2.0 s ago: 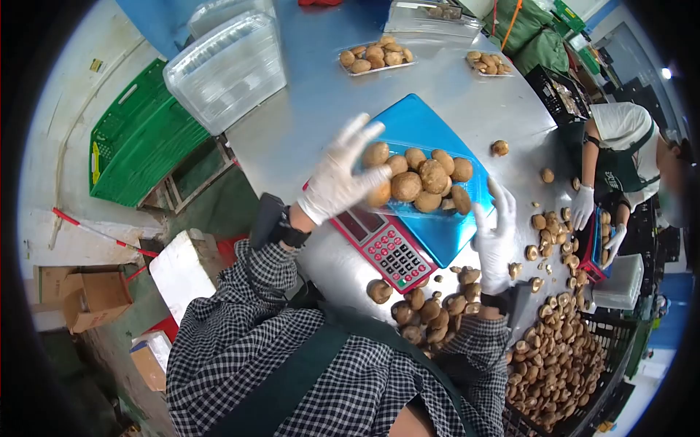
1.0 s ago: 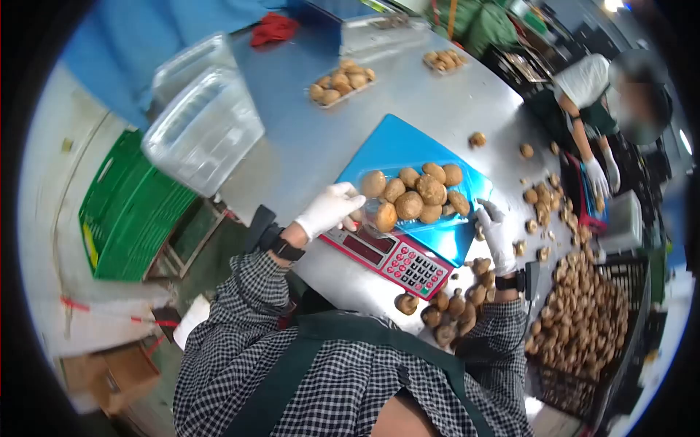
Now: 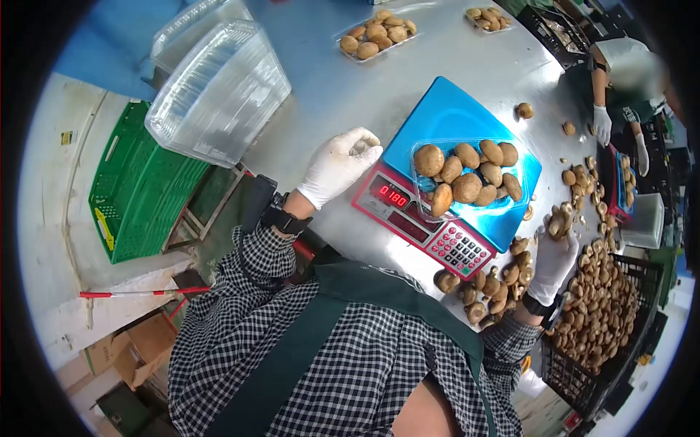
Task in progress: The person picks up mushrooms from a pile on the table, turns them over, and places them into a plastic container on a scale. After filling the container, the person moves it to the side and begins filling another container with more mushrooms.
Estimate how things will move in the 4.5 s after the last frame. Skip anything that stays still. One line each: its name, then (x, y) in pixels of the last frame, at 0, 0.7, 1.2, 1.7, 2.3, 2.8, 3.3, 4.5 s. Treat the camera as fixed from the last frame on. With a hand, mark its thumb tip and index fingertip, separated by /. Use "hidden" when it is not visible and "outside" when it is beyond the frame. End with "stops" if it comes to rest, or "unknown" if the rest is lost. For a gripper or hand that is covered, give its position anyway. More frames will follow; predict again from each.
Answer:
large rough brown mushroom: (559, 224) (533, 200) (487, 170) (488, 170) (488, 170) (468, 157) (453, 158) (461, 160)
brown mushroom with pale stem: (451, 169) (451, 169) (452, 166) (459, 149) (380, 136) hidden hidden hidden
left hand: (378, 151)/(374, 147) (389, 173)/(388, 163) (447, 179)/(451, 152) (455, 158)/(455, 131) (386, 115)/(401, 110) (430, 182)/(437, 143) (424, 185)/(431, 148) (426, 193)/(434, 157)
right hand: (572, 234)/(562, 208) (531, 203)/(535, 187) (477, 179)/(494, 154) (499, 179)/(515, 155) (486, 184)/(501, 156) (465, 172)/(480, 141) (456, 172)/(456, 138) (469, 204)/(488, 179)

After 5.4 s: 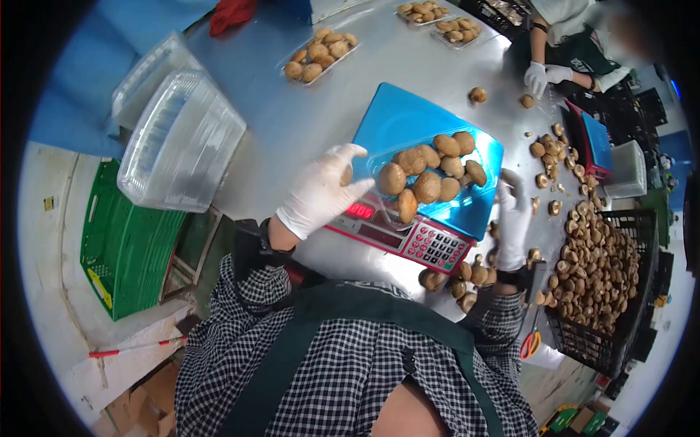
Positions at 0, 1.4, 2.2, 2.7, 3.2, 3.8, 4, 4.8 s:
clear plastic tray full of mushrooms: (429, 175) (360, 66) (338, 73) (332, 71) stops
clear plastic tray: (172, 139) (172, 139) (172, 139) (172, 139) (172, 139) (172, 139) (172, 139) (167, 124)
large rough brown mushroom: (412, 161) (346, 59) (327, 75) (322, 73) (307, 64) (307, 64) (307, 64) hidden
brown mushroom with pale stem: (346, 175) hidden (304, 107) (303, 105) (294, 117) hidden hidden hidden
round brown mushroom with white stem: hidden hidden hidden hidden hidden (396, 137) (431, 183) (499, 267)
left hand: (368, 187)/(363, 156) (321, 83)/(320, 89) (305, 90)/(309, 95) (297, 88)/(302, 94) (293, 97)/(295, 97) (186, 109)/(176, 104) (181, 123)/(174, 127) (177, 113)/(174, 121)
right hand: (496, 184)/(502, 173) (412, 52)/(408, 51) (374, 53)/(374, 54) (373, 53)/(373, 52) (366, 50)/(368, 40) (391, 149)/(390, 127) (429, 193)/(423, 171) (501, 275)/(490, 255)

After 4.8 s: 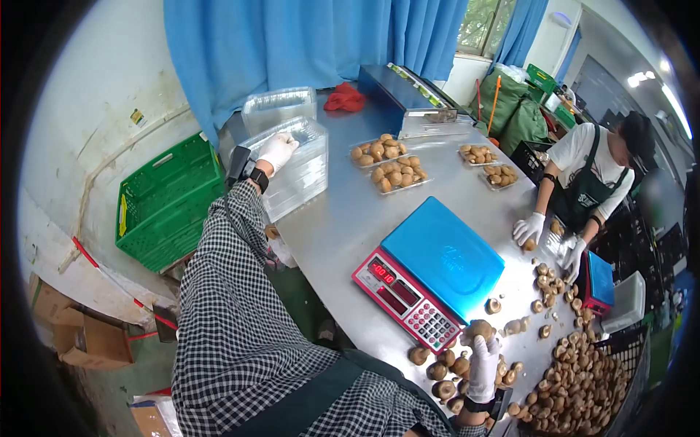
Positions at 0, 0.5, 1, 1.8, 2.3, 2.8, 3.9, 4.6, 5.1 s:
clear plastic tray: (282, 147) (427, 219) (428, 244) (441, 253) (436, 250) stops
round brown mushroom with white stem: (479, 332) (506, 318) (485, 281) (459, 274) stops
tan mushroom: hidden hidden hidden (516, 326) (516, 326) (521, 311) (539, 331) (511, 369) hidden
large brown mushroom: hidden hidden hidden hidden (545, 331) (545, 331) (549, 339) (544, 358) (525, 343)
small brown mushroom: hidden hidden hidden hidden hidden (549, 347) (539, 354) (534, 372) (515, 375)
left hand: (298, 145)/(292, 148) (432, 222)/(429, 216) (429, 271)/(431, 263) (445, 276)/(452, 267) (525, 322)/(526, 316) (521, 317)/(525, 307) (548, 323)/(543, 325) (514, 364)/(518, 356) (529, 350)/(529, 337)
right hand: (480, 335)/(474, 325) (504, 321)/(504, 310) (492, 282)/(485, 272) (512, 321)/(514, 318) (517, 332)/(524, 331) (549, 341)/(554, 338) (558, 341)/(544, 341) (554, 360)/(539, 360) (527, 365)/(520, 363)

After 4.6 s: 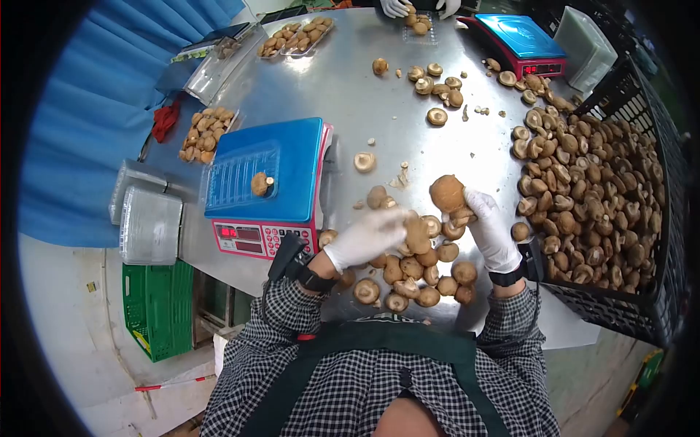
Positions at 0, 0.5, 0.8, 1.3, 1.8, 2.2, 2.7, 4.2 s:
large brown mushroom: (447, 193) (388, 195) hidden hidden hidden hidden hidden hidden
small brown mushroom: (462, 216) (451, 226) (451, 228) (451, 228) (451, 228) (451, 228) hidden hidden
pair of brown mushrooms: hidden hidden hidden (429, 254) (406, 273) (371, 261) (317, 242) (252, 167)
smooth brown mushroom: hidden hidden hidden hidden hidden (441, 287) (367, 249) (269, 153)
left hand: (402, 228)/(411, 210) (396, 203)/(395, 181) (360, 231)/(370, 226) (394, 280)/(398, 238) (396, 294)/(410, 256) (351, 243)/(380, 241) (290, 219)/(327, 225) (244, 167)/(245, 155)
right hand: (466, 188)/(444, 199) (442, 212)/(439, 211) (420, 269)/(419, 250) (428, 268)/(428, 260) (433, 279)/(429, 274) (431, 286)/(438, 277) (363, 253)/(356, 236) (275, 166)/(265, 137)

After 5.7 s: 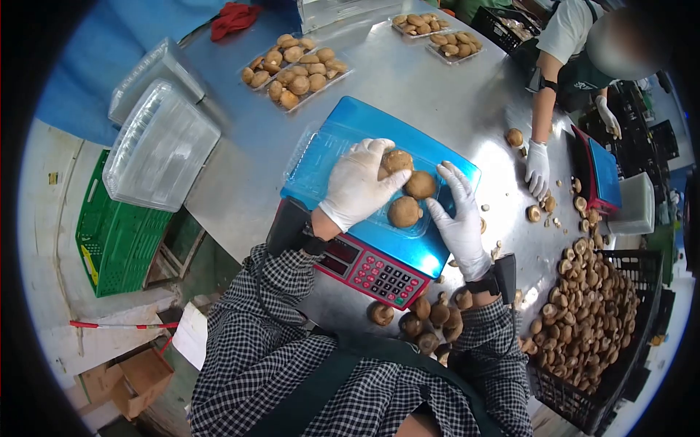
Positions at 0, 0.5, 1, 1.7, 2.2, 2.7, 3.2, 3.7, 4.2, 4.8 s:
pair of brown mushrooms: (396, 164) (407, 176) (402, 186) stops
wide mushroom with thick stem: hidden hidden (496, 345) (496, 345) (497, 346) (527, 337) (530, 338) hidden hidden hidden
medium brown mushroom: hidden hidden (538, 351) (538, 351) (534, 345) (544, 352) (535, 363) (535, 341) (524, 355) (527, 346)
round brown mushroom: hidden (537, 327) (537, 327) (537, 327) (537, 327) (537, 327) (537, 327) (537, 327) (537, 327) (538, 312)
left hand: (404, 176)/(390, 146) (403, 171)/(392, 150) (495, 317)/(509, 298) (478, 329)/(494, 309) (492, 355)/(504, 342) (536, 332)/(534, 333) (541, 337)/(535, 338) (489, 356)/(503, 341) (534, 334)/(543, 326) (537, 321)/(535, 310)
right hand: (427, 202)/(438, 170) (511, 290)/(520, 276) (512, 345)/(516, 340) (509, 354)/(518, 347) (521, 344)/(534, 339) (545, 359)/(540, 343) (539, 364)/(532, 351) (533, 336)/(542, 332) (535, 355)/(528, 347) (558, 312)/(573, 313)

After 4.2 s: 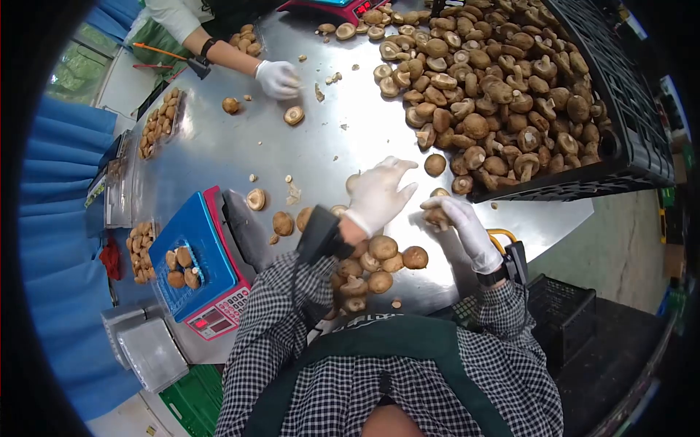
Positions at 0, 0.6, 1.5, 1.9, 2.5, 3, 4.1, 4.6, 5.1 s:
medium brown mushroom: (436, 215) (438, 199) hidden hidden hidden hidden hidden hidden hidden
round brown mushroom: (435, 165) (398, 162) (401, 155) (401, 155) (401, 155) (401, 155) hidden hidden hidden
brown mushroom with long stem: hidden hidden (394, 124) (397, 121) (377, 144) (376, 145) (343, 181) (183, 280) (157, 286)
handful of brown mushrooms: hidden hidden hidden hidden (443, 140) (447, 136) (416, 169) (230, 250) (166, 269)
left hand: (413, 188)/(413, 168) (405, 172)/(398, 162) (393, 155)/(382, 144) (401, 129)/(393, 109) (379, 155)/(380, 133) (376, 155)/(376, 135) (341, 184)/(350, 173) (189, 284)/(186, 272) (161, 286)/(153, 277)
right hand: (437, 207)/(422, 208) (422, 129)/(448, 104) (419, 194)/(418, 168) (413, 194)/(413, 166) (418, 187)/(422, 166) (446, 139)/(457, 115) (449, 154)/(392, 149) (203, 274)/(203, 263) (150, 287)/(152, 277)

